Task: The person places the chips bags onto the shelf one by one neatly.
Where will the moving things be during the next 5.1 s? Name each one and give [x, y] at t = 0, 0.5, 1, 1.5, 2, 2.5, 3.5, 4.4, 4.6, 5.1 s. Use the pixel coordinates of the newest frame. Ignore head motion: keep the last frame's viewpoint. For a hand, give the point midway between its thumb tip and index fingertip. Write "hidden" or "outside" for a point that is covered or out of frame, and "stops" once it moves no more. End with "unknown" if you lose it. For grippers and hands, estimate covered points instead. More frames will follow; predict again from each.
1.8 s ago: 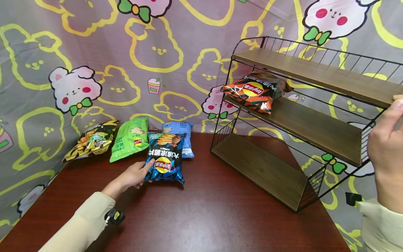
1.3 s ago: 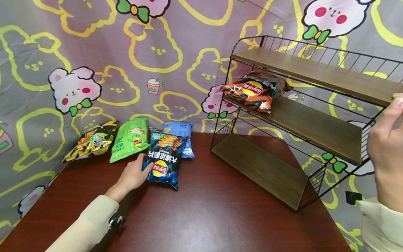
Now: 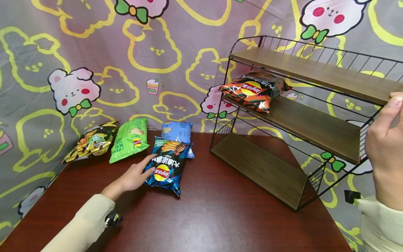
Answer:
black and blue Lay's chips bag: [167, 165] [166, 162] [179, 149] [205, 130] [217, 122] [236, 114] [289, 117] [298, 116] [301, 116] [304, 117]
left hand: [156, 161] [155, 157] [168, 145] [192, 126] [203, 117] [221, 108] [273, 105] [277, 106] [282, 105] [285, 116]

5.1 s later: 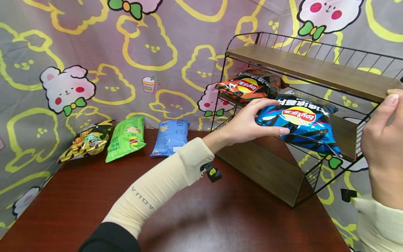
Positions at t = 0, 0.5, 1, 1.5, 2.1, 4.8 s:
black and blue Lay's chips bag: [300, 115] [301, 112] [303, 109] stops
left hand: [282, 114] [284, 109] [293, 124] [307, 137] [308, 130] [171, 139]

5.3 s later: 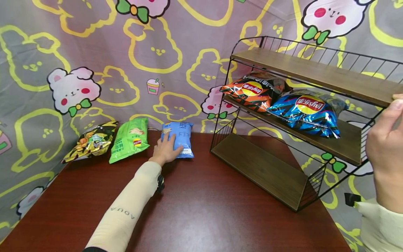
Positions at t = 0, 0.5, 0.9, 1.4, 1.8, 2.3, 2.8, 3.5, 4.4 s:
light blue Lay's chips bag: [176, 139] [179, 143] [180, 150] [179, 150] [180, 150] [181, 151] [181, 151] [187, 144] [180, 151]
left hand: [178, 140] [180, 149] [180, 155] [182, 153] [181, 154] [176, 162] [172, 164] [175, 150] [163, 147]

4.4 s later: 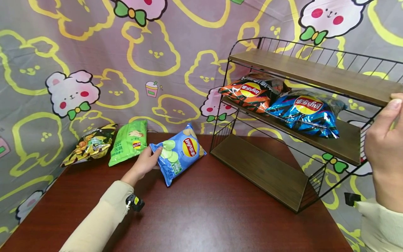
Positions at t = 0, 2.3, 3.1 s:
light blue Lay's chips bag: [179, 153] [179, 157] [183, 163]
left hand: [162, 149] [168, 164] [167, 161]

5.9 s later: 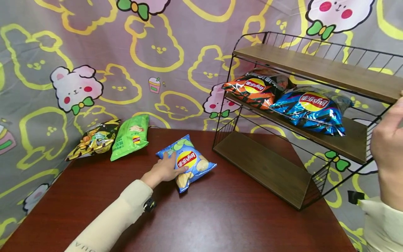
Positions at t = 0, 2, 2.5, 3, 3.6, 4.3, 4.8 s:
light blue Lay's chips bag: [186, 162] [188, 166] [201, 166] [223, 165] [228, 160] stops
left hand: [180, 160] [178, 166] [191, 165] [213, 162] [219, 156] [219, 164] [216, 166]

